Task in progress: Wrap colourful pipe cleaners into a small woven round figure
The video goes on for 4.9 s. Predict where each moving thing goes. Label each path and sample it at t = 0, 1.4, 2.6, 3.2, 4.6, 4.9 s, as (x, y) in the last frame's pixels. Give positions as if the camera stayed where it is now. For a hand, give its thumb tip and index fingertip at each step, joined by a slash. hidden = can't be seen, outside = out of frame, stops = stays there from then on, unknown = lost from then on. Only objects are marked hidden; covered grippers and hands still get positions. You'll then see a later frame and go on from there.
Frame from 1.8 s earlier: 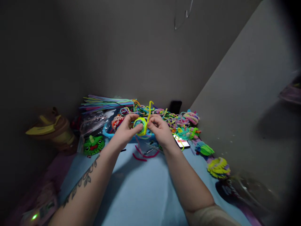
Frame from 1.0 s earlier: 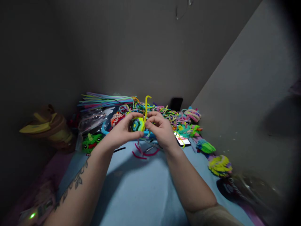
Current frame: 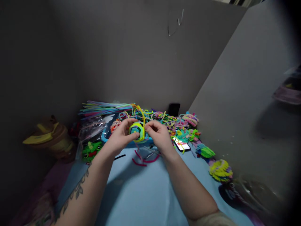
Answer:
left hand: (140, 133)/(138, 122) (140, 136)/(138, 126) (139, 142)/(143, 125) (145, 140)/(145, 125) (141, 130)/(136, 124) (141, 130)/(137, 125)
right hand: (145, 126)/(145, 129) (145, 129)/(147, 134) (146, 128)/(150, 131) (144, 132)/(146, 132) stops

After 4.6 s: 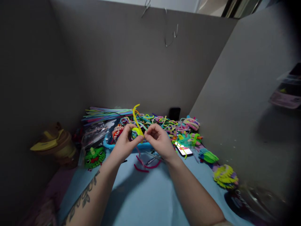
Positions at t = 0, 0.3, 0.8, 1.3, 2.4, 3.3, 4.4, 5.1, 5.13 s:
yellow and blue woven pipe cleaner figure: (138, 133) (138, 133) (138, 134) (140, 138) (138, 140) (138, 138) (143, 145) (137, 134) (137, 134)
left hand: (142, 135)/(138, 130) (143, 135)/(138, 130) (143, 138)/(139, 130) (145, 144)/(142, 134) (142, 148)/(138, 132) (141, 145)/(137, 133) (142, 148)/(142, 136) (141, 141)/(137, 129) (141, 140)/(137, 129)
right hand: (145, 135)/(147, 134) (144, 135)/(145, 135) (144, 133)/(147, 132) (144, 136)/(147, 131) (145, 140)/(143, 140) (148, 133)/(147, 130) (145, 142)/(148, 133) (144, 136)/(147, 133) (144, 136)/(146, 133)

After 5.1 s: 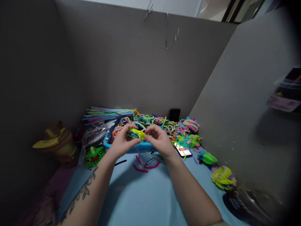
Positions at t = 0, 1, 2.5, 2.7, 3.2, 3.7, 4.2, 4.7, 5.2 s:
left hand: (141, 140)/(137, 129) (139, 138)/(140, 132) (138, 147)/(140, 129) (137, 148)/(140, 129) (138, 138)/(135, 124) (144, 140)/(140, 126) (142, 136)/(142, 130) (138, 133)/(137, 134) (139, 133)/(133, 134)
right hand: (144, 136)/(146, 133) (146, 133)/(148, 134) (144, 140)/(146, 131) (145, 141)/(145, 131) (145, 136)/(154, 130) (145, 134)/(148, 129) (146, 134)/(148, 130) (147, 135)/(152, 132) (148, 135)/(150, 135)

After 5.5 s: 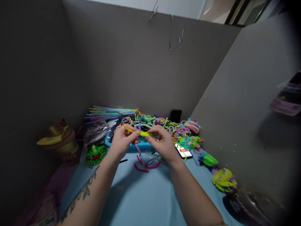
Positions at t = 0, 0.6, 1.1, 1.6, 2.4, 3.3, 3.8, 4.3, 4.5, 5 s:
left hand: (141, 131)/(134, 132) (141, 131)/(135, 129) (140, 129)/(133, 127) (139, 130)/(129, 124) (139, 133)/(139, 135) (138, 132)/(139, 134) (139, 131)/(135, 129) (139, 132)/(134, 125) (138, 132)/(133, 125) (141, 133)/(137, 127)
right hand: (147, 136)/(148, 135) (147, 137)/(149, 134) (145, 138)/(146, 132) (143, 138)/(142, 138) (143, 141)/(141, 141) (141, 140)/(140, 140) (142, 139)/(141, 140) (142, 140)/(140, 140) (141, 140)/(140, 138) (143, 138)/(140, 132)

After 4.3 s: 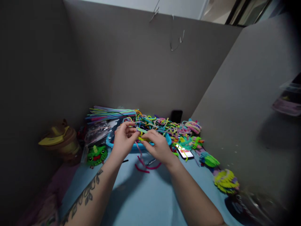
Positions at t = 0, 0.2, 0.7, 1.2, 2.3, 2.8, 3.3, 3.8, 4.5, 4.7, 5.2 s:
yellow and blue woven pipe cleaner figure: (142, 137) (143, 137) (143, 134) (144, 134) (144, 134) (145, 132) (145, 133) (145, 132) (147, 131) (148, 130) (150, 130)
left hand: (140, 132)/(135, 126) (139, 132)/(134, 125) (142, 134)/(138, 127) (138, 132)/(139, 134) (139, 129)/(136, 134) (141, 131)/(139, 134) (143, 133)/(138, 135) (141, 132)/(140, 133) (141, 133)/(143, 132) (143, 134)/(145, 132) (148, 134)/(148, 135)
right hand: (143, 140)/(141, 141) (142, 140)/(141, 138) (144, 138)/(142, 133) (145, 137)/(143, 136) (148, 136)/(147, 134) (148, 134)/(149, 136) (149, 133)/(151, 134) (150, 134)/(151, 135) (151, 133)/(152, 135) (152, 133)/(152, 136) (154, 133)/(154, 135)

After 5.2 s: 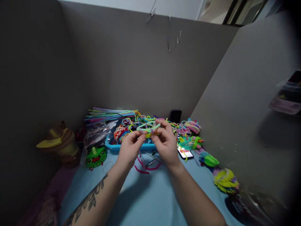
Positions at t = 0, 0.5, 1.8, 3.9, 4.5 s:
yellow and blue woven pipe cleaner figure: (148, 131) (148, 130) (149, 129) (144, 132) (140, 128)
left hand: (146, 135)/(147, 136) (144, 135)/(142, 135) (147, 138)/(145, 135) (139, 130)/(132, 127) (136, 128)/(135, 128)
right hand: (152, 134)/(153, 136) (152, 135)/(152, 138) (152, 136)/(149, 137) (149, 131)/(152, 136) (149, 131)/(147, 130)

